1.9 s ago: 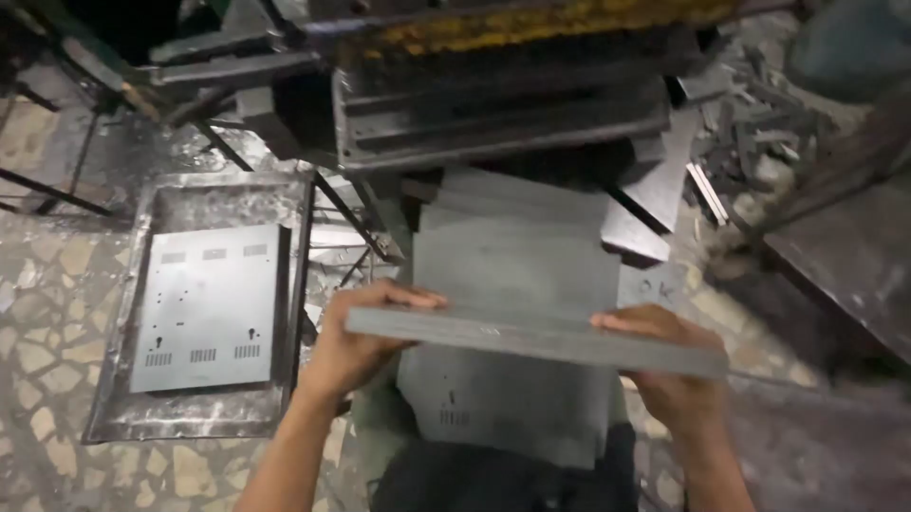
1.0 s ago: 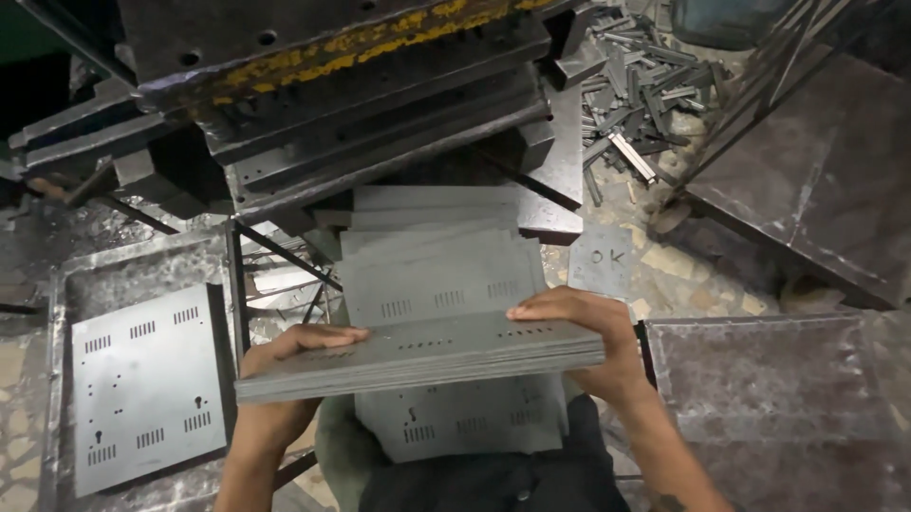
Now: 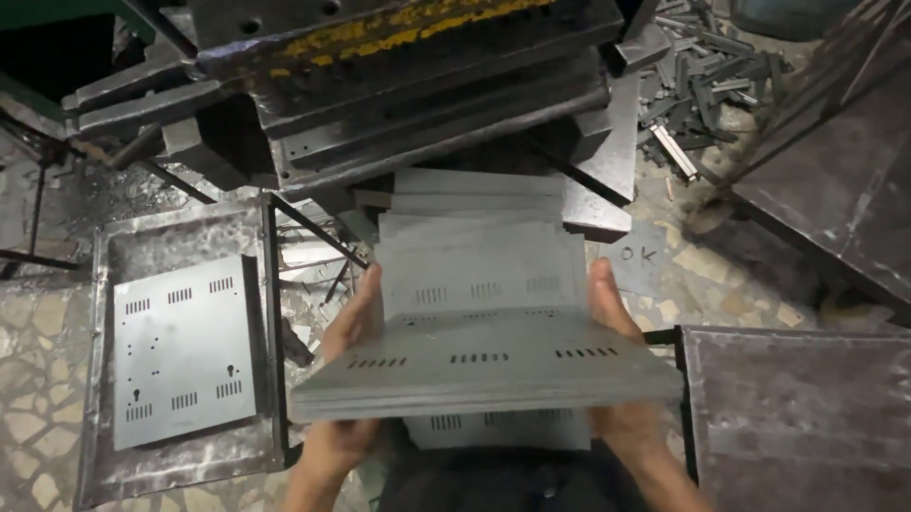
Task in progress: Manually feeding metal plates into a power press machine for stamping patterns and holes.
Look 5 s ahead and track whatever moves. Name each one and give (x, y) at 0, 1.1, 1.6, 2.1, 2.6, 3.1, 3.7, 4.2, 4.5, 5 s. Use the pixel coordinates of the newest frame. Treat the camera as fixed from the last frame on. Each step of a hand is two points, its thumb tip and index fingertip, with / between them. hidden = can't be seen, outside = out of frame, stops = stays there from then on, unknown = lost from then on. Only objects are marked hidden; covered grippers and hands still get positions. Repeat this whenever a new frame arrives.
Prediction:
stack of slotted grey metal plates: (484, 364) (484, 367) (479, 367) (478, 371) (480, 372) (535, 325) (859, 472) (795, 476) (831, 477) (828, 480)
left hand: (399, 379)/(376, 292) (411, 374)/(394, 349) (411, 378)/(389, 355) (408, 385)/(388, 359) (400, 384)/(391, 363) (493, 336)/(463, 350) (806, 465)/(783, 477) (555, 334)/(559, 345) (561, 330)/(567, 338) (547, 346)/(552, 348)
right hand: (576, 342)/(594, 284) (555, 363)/(580, 316) (559, 369)/(574, 338) (561, 377)/(572, 342) (572, 373)/(568, 347) (647, 319)/(644, 317) outside (826, 450)/(874, 459) (724, 395)/(741, 368) (721, 410)/(743, 391)

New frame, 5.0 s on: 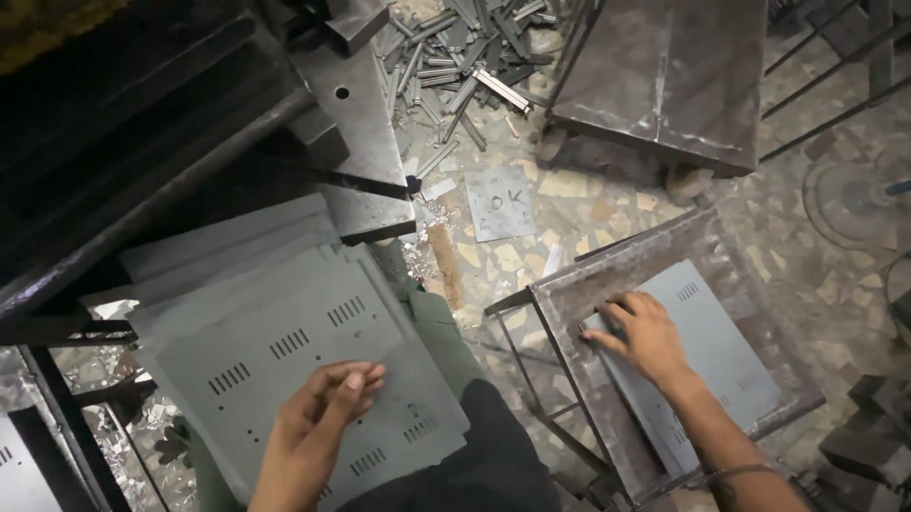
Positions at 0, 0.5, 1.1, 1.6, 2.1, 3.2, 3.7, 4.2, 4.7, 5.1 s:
stack of slotted grey metal plates: (683, 364) (663, 372) (655, 369) (620, 382) (631, 385) outside outside stops
stack of slotted grey metal plates: (306, 391) (306, 391) (306, 391) (306, 391) (306, 391) (306, 391) (306, 391) (306, 391) (347, 452) (361, 457)
left hand: (353, 382)/(371, 374) (325, 398)/(345, 388) (319, 410)/(340, 398) stops
right hand: (587, 336)/(602, 308) (694, 322)/(732, 324) (691, 320)/(731, 317) (590, 340)/(588, 313) (604, 364)/(630, 314) (648, 446)/(653, 365) (597, 398)/(616, 349) (495, 362)/(499, 325) (401, 341)/(401, 307) (412, 332)/(418, 304)

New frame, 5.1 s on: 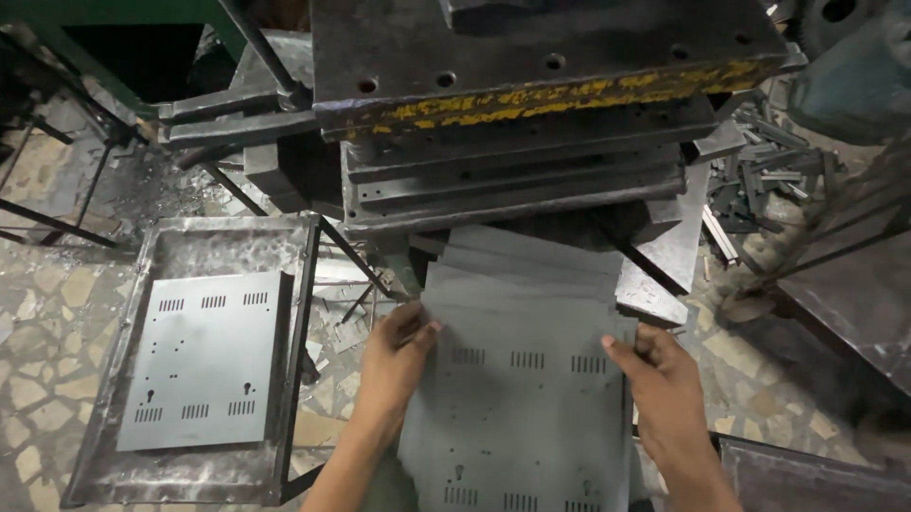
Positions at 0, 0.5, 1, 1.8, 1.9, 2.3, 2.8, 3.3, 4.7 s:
stack of slotted grey metal plates: (521, 415) (542, 428) (548, 485) (531, 415) (536, 416) (539, 421) (527, 437) (588, 391) outside
left hand: (434, 331)/(425, 307) (442, 358)/(423, 322) (451, 466)/(419, 444) (401, 339)/(399, 266) (445, 429)/(435, 315) (446, 419)/(456, 362) (414, 423)/(420, 385) (508, 372)/(488, 358) outside
right hand: (614, 347)/(620, 332) (641, 384)/(654, 357) (616, 507)/(626, 486) (577, 450)/(676, 323) (593, 440)/(687, 312) (603, 437)/(663, 333) (627, 451)/(620, 420) (666, 367)/(669, 383) outside

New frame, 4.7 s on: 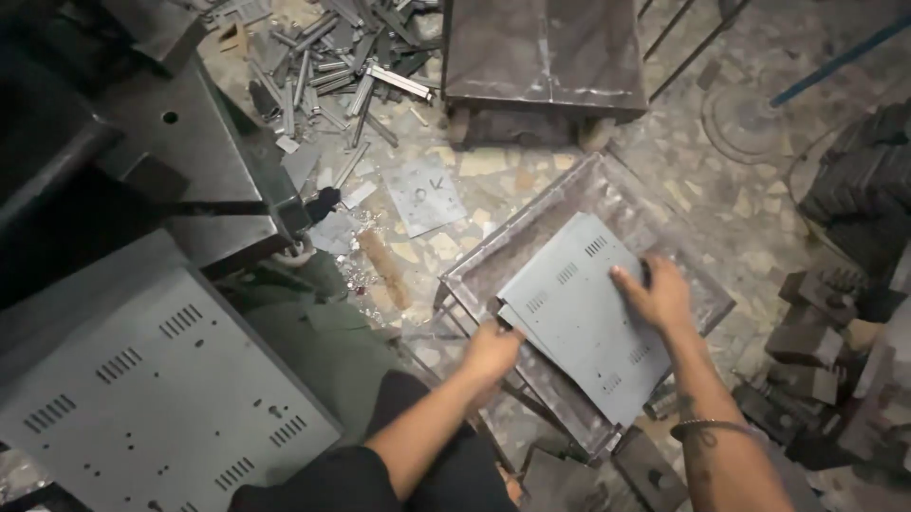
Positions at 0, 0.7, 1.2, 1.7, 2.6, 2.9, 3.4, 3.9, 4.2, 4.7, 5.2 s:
stack of slotted grey metal plates: (591, 319) (592, 322) (614, 307) (600, 304) (616, 313) (511, 327) stops
stack of slotted grey metal plates: (159, 405) (159, 405) (159, 405) (159, 405) (159, 405) (159, 405) (182, 452) (184, 452) (184, 456) (156, 484) outside
left hand: (524, 337)/(513, 337) (544, 336)/(530, 316) (512, 324)/(511, 280) (546, 341)/(523, 318) (511, 405)/(512, 376) (37, 503)/(45, 469) outside outside/(17, 494) (3, 471)/(4, 472) outside outside
right hand: (616, 268)/(640, 262) (597, 246)/(616, 232) (661, 345)/(688, 346) (679, 325)/(700, 322) (654, 296)/(689, 281) (437, 315)/(441, 291) (228, 383)/(248, 378) (232, 367)/(239, 331) (193, 345)/(203, 322) (204, 387)/(202, 340) (420, 423)/(397, 422)

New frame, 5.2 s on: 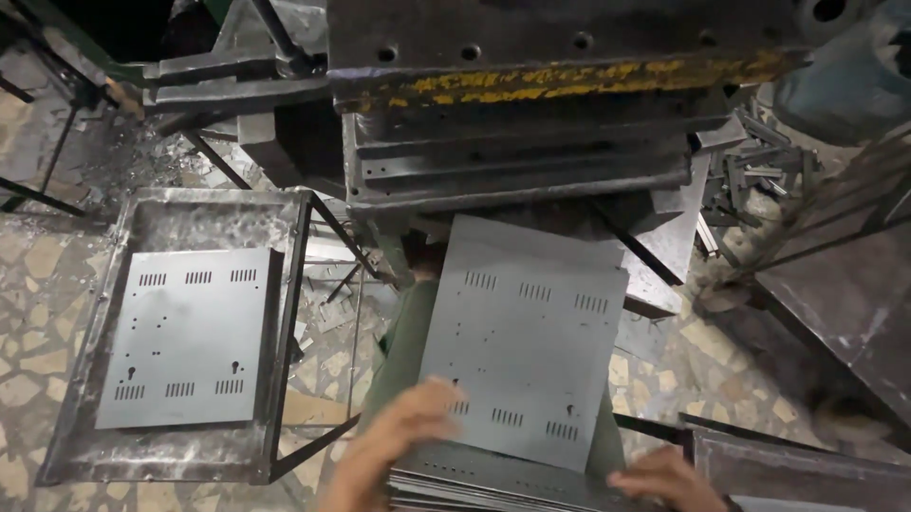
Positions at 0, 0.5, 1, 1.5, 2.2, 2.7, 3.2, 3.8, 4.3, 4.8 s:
stack of slotted grey metal plates: (505, 484) (606, 401) (560, 379) (619, 385) outside outside outside outside outside outside
left hand: (416, 453)/(450, 434) (490, 422)/(486, 341) (418, 376)/(465, 344) (573, 347)/(559, 331) outside (656, 437)/(661, 443) outside/(704, 502) (756, 489)/(728, 449) (748, 477)/(743, 447) (769, 466)/(774, 424)
right hand: (646, 505)/(625, 484) (688, 422)/(697, 387) (626, 377)/(635, 342) (709, 386)/(703, 381) outside outside outside outside outside outside

